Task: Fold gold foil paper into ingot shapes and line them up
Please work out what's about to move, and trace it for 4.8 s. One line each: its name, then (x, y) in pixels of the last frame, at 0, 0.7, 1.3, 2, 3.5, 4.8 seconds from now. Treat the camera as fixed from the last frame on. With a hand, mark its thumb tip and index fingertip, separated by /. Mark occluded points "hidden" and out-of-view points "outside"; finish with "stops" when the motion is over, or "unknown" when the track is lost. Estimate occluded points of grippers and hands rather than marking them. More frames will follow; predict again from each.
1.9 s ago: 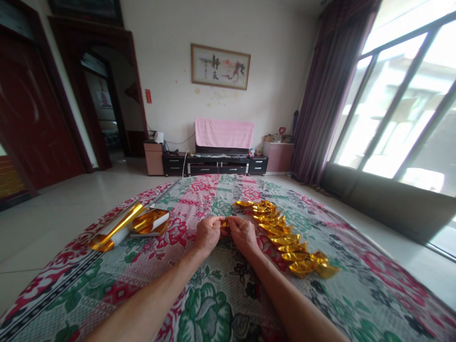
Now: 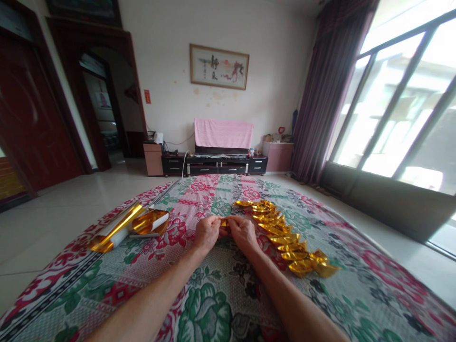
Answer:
gold foil ingot: (224, 222) (223, 219) (225, 214) (230, 213) (223, 223) (223, 223)

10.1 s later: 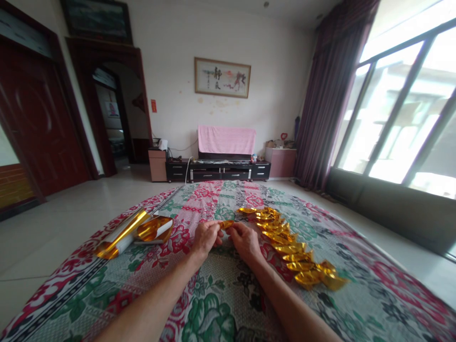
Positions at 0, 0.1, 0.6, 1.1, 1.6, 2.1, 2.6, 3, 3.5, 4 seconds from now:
gold foil ingot: (227, 224) (226, 223) (228, 223) (243, 215) (252, 212) (252, 212) (253, 212) (254, 214) (248, 214) (248, 214)
left hand: (217, 225)/(222, 221) (215, 224)/(219, 217) (217, 224)/(221, 223) (229, 218)/(233, 218) (241, 215)/(243, 216) (242, 214)/(244, 215) (242, 214)/(244, 215) (242, 215)/(244, 211) (221, 224)/(226, 222) (170, 219)/(170, 218)
right hand: (232, 229)/(228, 229) (233, 228)/(229, 230) (236, 226)/(231, 227) (256, 213)/(251, 208) (272, 214)/(269, 206) (273, 214)/(269, 207) (272, 214)/(267, 208) (271, 215)/(266, 208) (241, 224)/(236, 220) (233, 233)/(226, 231)

